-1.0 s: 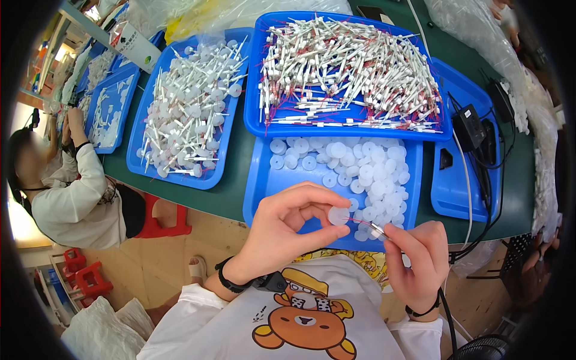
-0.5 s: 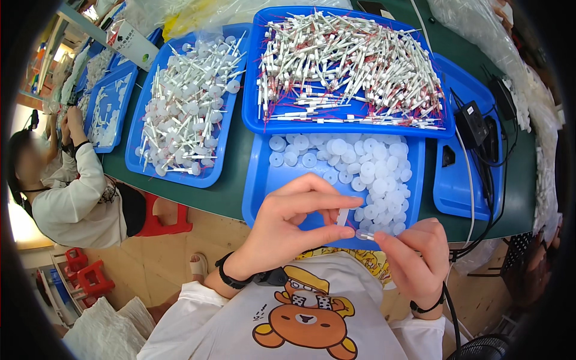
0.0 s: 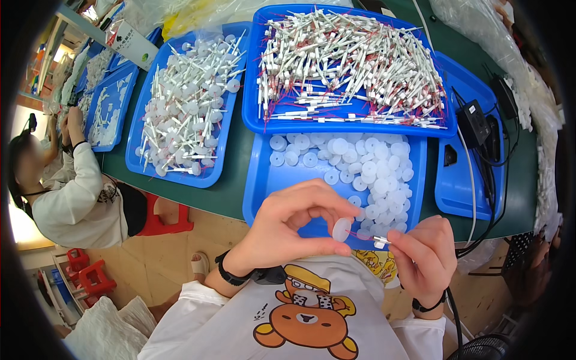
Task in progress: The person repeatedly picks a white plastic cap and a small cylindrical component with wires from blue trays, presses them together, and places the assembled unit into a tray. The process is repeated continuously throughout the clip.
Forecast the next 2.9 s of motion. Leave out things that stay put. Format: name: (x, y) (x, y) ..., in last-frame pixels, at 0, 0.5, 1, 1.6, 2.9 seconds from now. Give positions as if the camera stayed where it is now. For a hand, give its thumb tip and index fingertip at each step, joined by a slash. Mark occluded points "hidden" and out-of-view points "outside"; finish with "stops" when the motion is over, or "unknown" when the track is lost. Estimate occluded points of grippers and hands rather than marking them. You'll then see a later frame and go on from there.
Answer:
white round plastic cap: (341, 229) (352, 237) (353, 243) (175, 138) hidden
white cylindrical component with red wires: (380, 241) (367, 242) (365, 246) hidden hidden
left hand: (343, 258)/(352, 211) (348, 263)/(358, 224) (350, 255)/(356, 229) (191, 144)/(172, 133) (329, 200)/(332, 181)
right hand: (382, 248)/(387, 232) (377, 254)/(378, 237) (361, 249)/(366, 235) (375, 237)/(373, 198) (365, 115)/(362, 110)

